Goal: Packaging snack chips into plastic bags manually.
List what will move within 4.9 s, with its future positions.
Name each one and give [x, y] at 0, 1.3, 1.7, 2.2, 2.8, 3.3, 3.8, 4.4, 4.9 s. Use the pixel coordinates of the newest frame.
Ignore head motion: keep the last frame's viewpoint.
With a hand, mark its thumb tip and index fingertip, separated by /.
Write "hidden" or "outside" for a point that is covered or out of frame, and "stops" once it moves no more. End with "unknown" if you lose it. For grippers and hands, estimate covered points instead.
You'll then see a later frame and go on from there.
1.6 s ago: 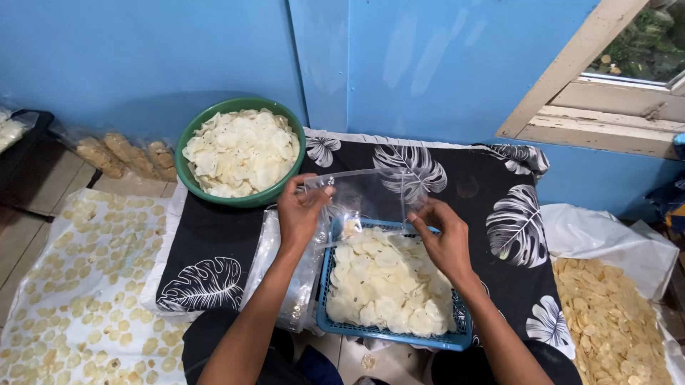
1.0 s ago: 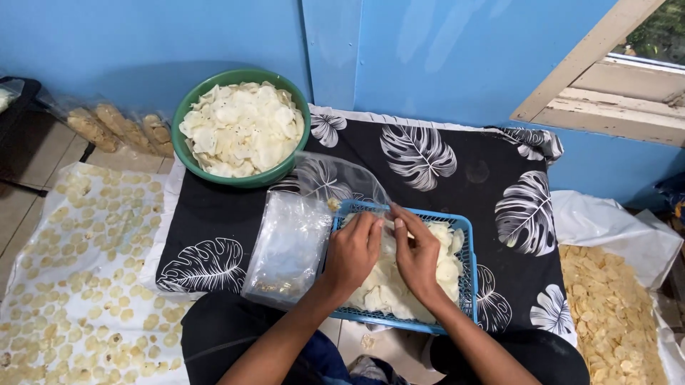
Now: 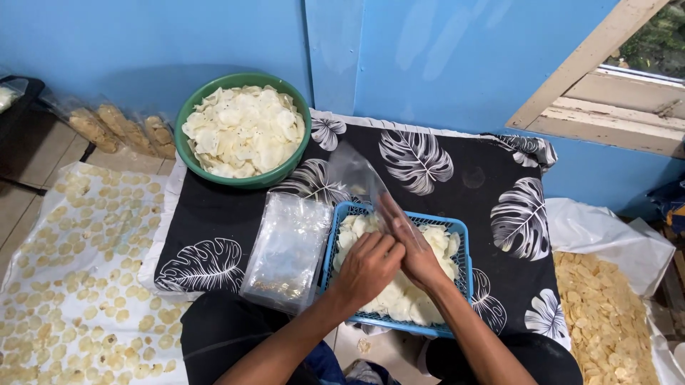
clear zip plastic bag: [370, 192] [398, 222] [402, 239] [381, 212] [378, 209] [373, 219] [350, 211] stops
thin white chip: hidden hidden hidden hidden hidden hidden hidden [407, 245] [420, 218]
left hand: [397, 247]/[394, 253] [405, 231]/[410, 219] [388, 228]/[398, 227] [364, 193]/[371, 195] [401, 273]/[403, 202] [389, 250]/[391, 199] [361, 225]/[348, 175] [358, 233]/[346, 180] [360, 240]/[347, 186]
right hand: [392, 220]/[385, 196] [383, 232]/[374, 227] [400, 244]/[389, 249] [426, 220]/[394, 223] [418, 225]/[402, 212] [400, 245]/[397, 213] [431, 235]/[423, 224] [418, 251]/[417, 248] [430, 221]/[429, 216]

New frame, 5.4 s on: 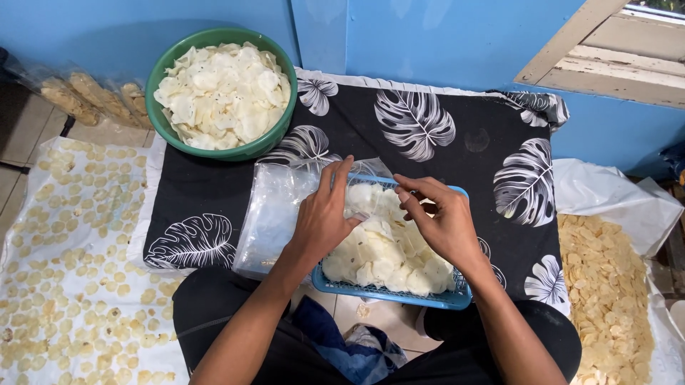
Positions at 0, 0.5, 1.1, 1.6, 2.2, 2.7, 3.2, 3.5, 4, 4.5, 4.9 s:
clear zip plastic bag: [355, 188] [353, 176] [338, 175] [319, 165] [363, 194] [298, 146] [339, 177] [369, 205] [380, 215] [380, 211] [375, 209]
thin white chip: hidden hidden hidden [422, 221] [397, 193] hidden hidden hidden hidden hidden hidden
left hand: [358, 218]/[352, 158] [358, 209]/[341, 146] [357, 199]/[317, 137] [343, 175]/[287, 129] [365, 220]/[356, 158] [334, 172]/[270, 118] [358, 195]/[340, 143] [361, 203]/[377, 172] [388, 217]/[403, 195] [388, 221]/[414, 203] [383, 213]/[393, 189]
right hand: [401, 194]/[394, 180] outside/[368, 358] [422, 215]/[421, 210] [434, 218]/[433, 215] [406, 202]/[410, 185] [434, 191]/[428, 182] [425, 198]/[417, 191] [407, 218]/[391, 207] [382, 217]/[373, 215] [388, 222]/[357, 202] [382, 214]/[368, 201]

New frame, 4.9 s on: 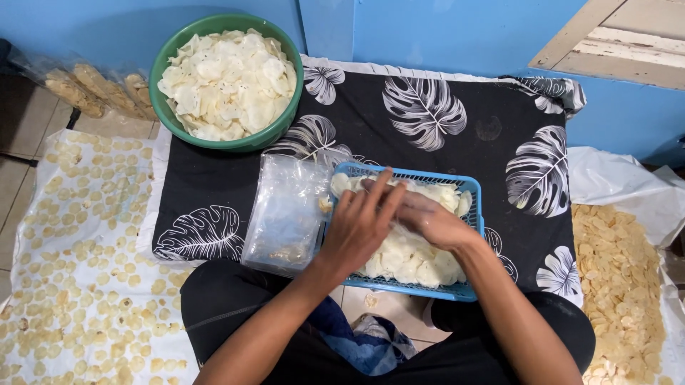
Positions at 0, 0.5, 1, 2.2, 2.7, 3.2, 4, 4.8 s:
clear zip plastic bag: [381, 201] [351, 159] [369, 171] [355, 164] [322, 144] [360, 174] [363, 178] [364, 179]
left hand: [389, 206]/[400, 181] [369, 194]/[335, 141] [376, 215]/[358, 154] [357, 193]/[325, 121] [346, 173]/[300, 115] [355, 201]/[348, 134] [355, 204]/[355, 141] [354, 204]/[356, 142]
right hand: [388, 207]/[374, 194] [434, 224]/[429, 215] [434, 209]/[433, 194] [449, 194]/[447, 179] [434, 216]/[432, 198] [435, 212]/[427, 200] [424, 199]/[418, 193] [439, 200]/[434, 195]

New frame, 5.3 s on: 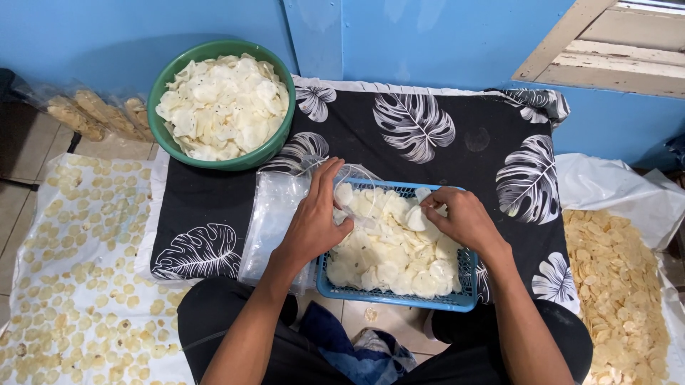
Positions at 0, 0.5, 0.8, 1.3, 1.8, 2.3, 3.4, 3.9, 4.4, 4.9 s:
clear zip plastic bag: [353, 195] [355, 195] [355, 194] [360, 197] [361, 197] [327, 174] [357, 195] [356, 193] [365, 199] [358, 194]
small bunch of white chips: [417, 215] [422, 187] [419, 176] [398, 183] [372, 193] hidden hidden hidden hidden hidden
thin white chip: hidden hidden hidden hidden hidden hidden hidden [401, 196] [393, 182] hidden
left hand: [345, 220]/[345, 159] [346, 219]/[347, 161] [346, 218]/[346, 160] [349, 222]/[349, 164] [354, 225]/[353, 167] [345, 195]/[297, 144] [354, 222]/[344, 164] [354, 222]/[343, 163] [357, 230]/[351, 172] [354, 225]/[344, 166]
right hand: [427, 211]/[428, 209] [434, 190]/[430, 184] [431, 184]/[444, 157] [398, 193]/[404, 172] [392, 200]/[381, 196] [439, 199]/[434, 187] [404, 233]/[405, 227] [415, 199]/[411, 197] [401, 197]/[394, 192] [432, 195]/[418, 196]

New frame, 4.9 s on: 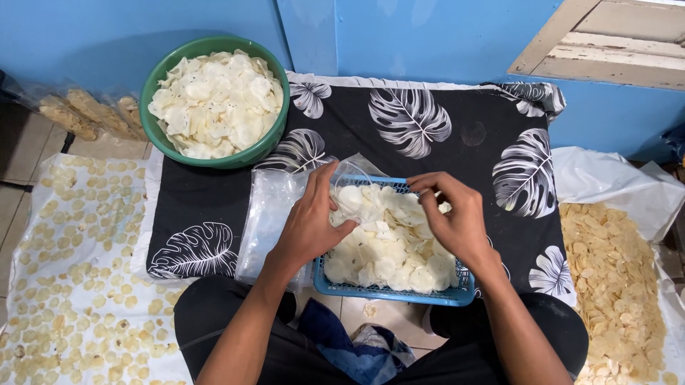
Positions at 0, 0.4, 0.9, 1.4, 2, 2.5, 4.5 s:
thin white chip: hidden hidden hidden hidden [427, 206] [419, 193] hidden
right hand: [427, 190]/[413, 191] [430, 222]/[426, 212] [437, 207]/[430, 199] [434, 221]/[434, 212] [437, 200]/[439, 200] [430, 192]/[432, 180] outside

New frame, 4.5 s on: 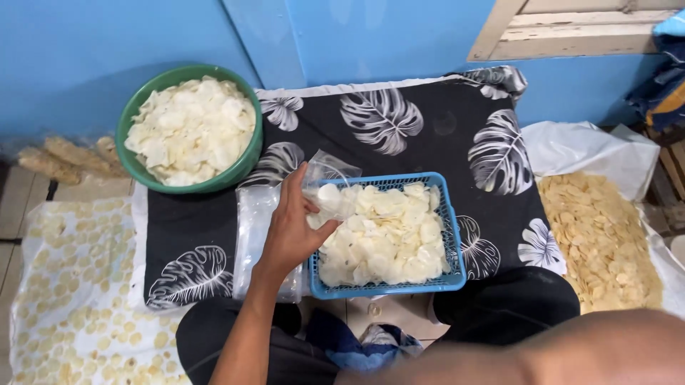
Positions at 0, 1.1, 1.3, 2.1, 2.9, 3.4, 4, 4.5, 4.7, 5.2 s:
clear zip plastic bag: [327, 186] [271, 173] [283, 176] [302, 183] [307, 186] [307, 186] [343, 200] [340, 195] [339, 196] [354, 156]
thin white chip: hidden hidden hidden hidden hidden hidden [384, 185] [357, 202] hidden hidden
left hand: [336, 225]/[305, 166] [308, 192]/[232, 161] [316, 193]/[251, 154] [324, 206]/[267, 157] [329, 207]/[278, 155] [331, 208]/[279, 156] [348, 214]/[305, 159] [353, 214]/[302, 159] [363, 209]/[307, 159] [297, 183]/[301, 177]
right hand: outside [387, 211]/[385, 209] [389, 209]/[387, 208] [397, 192]/[398, 190] [417, 210]/[411, 206] [407, 203]/[400, 201] [399, 179]/[404, 165] [365, 215]/[356, 204] [362, 206]/[359, 205] [405, 169]/[411, 181]

